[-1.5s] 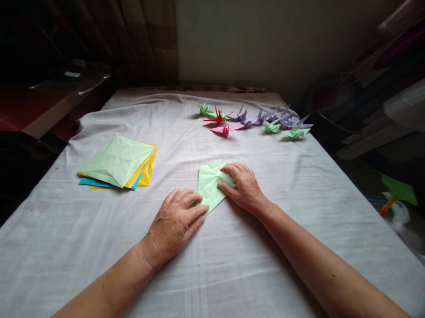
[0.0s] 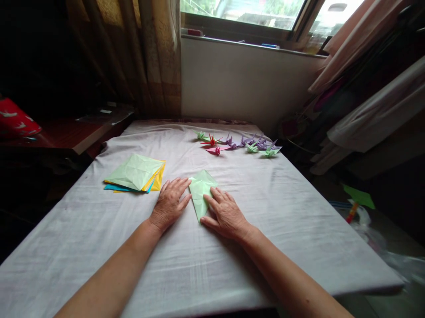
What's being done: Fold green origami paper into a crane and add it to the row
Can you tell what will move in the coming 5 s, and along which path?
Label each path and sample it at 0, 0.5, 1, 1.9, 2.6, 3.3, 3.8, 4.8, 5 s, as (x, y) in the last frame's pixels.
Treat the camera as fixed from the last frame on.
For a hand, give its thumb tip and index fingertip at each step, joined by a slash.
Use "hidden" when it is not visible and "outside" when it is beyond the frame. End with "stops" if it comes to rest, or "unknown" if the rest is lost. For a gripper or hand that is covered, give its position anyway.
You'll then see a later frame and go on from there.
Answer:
light green origami paper being folded: (202, 191) (199, 196) (186, 202) (193, 188) (191, 189) (192, 184) stops
left hand: (190, 196)/(192, 183) (183, 195)/(186, 187) (170, 223)/(179, 222) (204, 208)/(202, 193) (182, 209)/(184, 197) (181, 193)/(177, 197) (184, 184)/(177, 186) (186, 194)/(186, 194) (186, 191)/(183, 183)
right hand: (202, 219)/(204, 196) (208, 205)/(204, 191) (204, 206)/(203, 190) (215, 200)/(203, 191) (207, 205)/(205, 204) (208, 200)/(210, 204) (209, 198)/(213, 203) (206, 198)/(207, 203) (208, 197)/(208, 200)

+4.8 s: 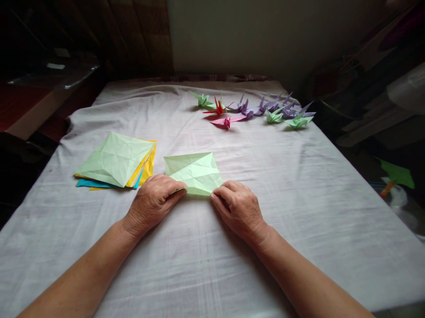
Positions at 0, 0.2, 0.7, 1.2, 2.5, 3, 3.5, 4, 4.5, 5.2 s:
light green origami paper being folded: (194, 174) (194, 173) (193, 172) (193, 172) (194, 173) (194, 173) (196, 172) (209, 178) (212, 181) (208, 176)
left hand: (184, 191)/(185, 188) (185, 185)/(180, 173) (206, 215)/(212, 195) (206, 228)/(209, 194) (202, 230)/(205, 194) (172, 215)/(172, 184) (206, 217)/(199, 191) (202, 199)/(197, 191) (200, 191)/(203, 183) (198, 206)/(197, 207)
right hand: (212, 194)/(213, 198) (215, 192)/(216, 195) (214, 191)/(217, 196) (214, 191)/(217, 196) (225, 195)/(227, 173) (224, 195)/(226, 173) (225, 189)/(222, 167) (222, 163)/(219, 158) (245, 187)/(225, 184) (220, 173)/(223, 175)

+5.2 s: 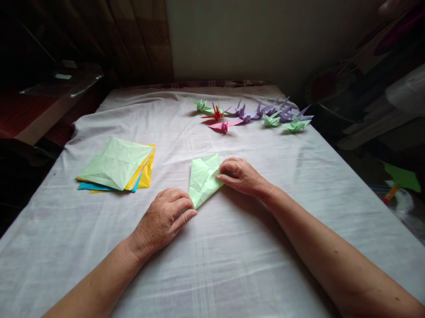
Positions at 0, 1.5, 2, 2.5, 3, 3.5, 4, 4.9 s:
left hand: (194, 209)/(193, 210) (190, 210)/(195, 209) (189, 212)/(204, 201) stops
right hand: (217, 176)/(219, 178) (214, 175)/(217, 177) (213, 175)/(216, 177) (213, 177)/(213, 166) (207, 190)/(216, 159) (206, 188)/(216, 158) (232, 169)/(235, 150) (210, 199)/(208, 173)

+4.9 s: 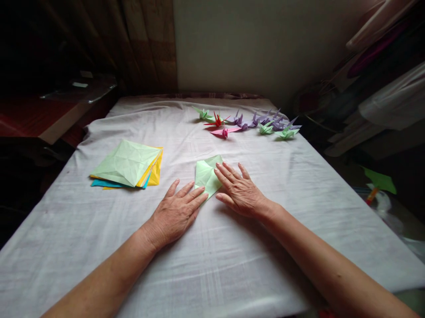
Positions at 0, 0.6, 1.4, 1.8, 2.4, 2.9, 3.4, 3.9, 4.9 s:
light green origami paper being folded: (208, 176) (210, 176) (204, 180) (197, 193) (197, 189) (201, 189) (200, 187) (201, 184) (199, 182)
left hand: (199, 208)/(209, 196) (198, 207)/(204, 201) (190, 175)/(190, 175) (184, 210)/(190, 209) (191, 226)/(199, 218) (192, 202)/(198, 187) (197, 219)/(196, 188) (185, 196)/(182, 197) (204, 227)/(215, 205)
right hand: (214, 195)/(211, 172) (223, 194)/(224, 172) (216, 211)/(215, 192) (207, 193)/(208, 176) (211, 171)/(206, 162) (212, 172)/(208, 165) (221, 208)/(219, 211) (219, 207)/(221, 213) (219, 204)/(219, 210)

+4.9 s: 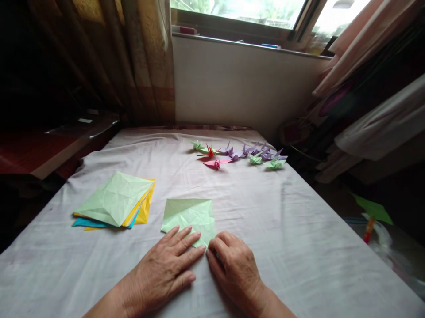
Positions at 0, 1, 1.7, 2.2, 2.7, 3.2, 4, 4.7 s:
light green origami paper being folded: (191, 220) (193, 221) (198, 225) (185, 214) (189, 220) stops
left hand: (193, 279)/(206, 249) (179, 244)/(180, 225) (183, 237)/(184, 246) (165, 229)/(173, 234) (164, 230)/(174, 233) (163, 264)/(175, 254) (166, 253)/(178, 249) (167, 257)/(179, 249)
right hand: (211, 248)/(211, 256) (210, 252)/(209, 257) (227, 238)/(209, 232) (216, 225)/(204, 222) (209, 236)/(207, 238) (211, 232)/(211, 233) (200, 214)/(201, 207) (206, 242)/(199, 217)

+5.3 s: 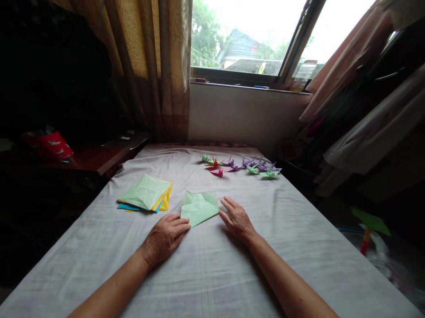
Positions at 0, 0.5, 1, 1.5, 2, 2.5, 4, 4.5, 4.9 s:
left hand: (182, 231)/(191, 228) (181, 230)/(190, 224) (181, 229)/(190, 224) (181, 229)/(190, 223) (181, 229)/(191, 223) (181, 230)/(190, 223) (187, 235)/(196, 228) (193, 234)/(199, 228) (196, 227)/(197, 219)
right hand: (219, 212)/(219, 201) (223, 212)/(219, 207) (218, 188)/(218, 178) (217, 179)/(222, 171) (217, 180)/(220, 173) (207, 212)/(203, 205) (219, 221)/(215, 222) (210, 230)/(204, 228) (210, 230)/(204, 228)

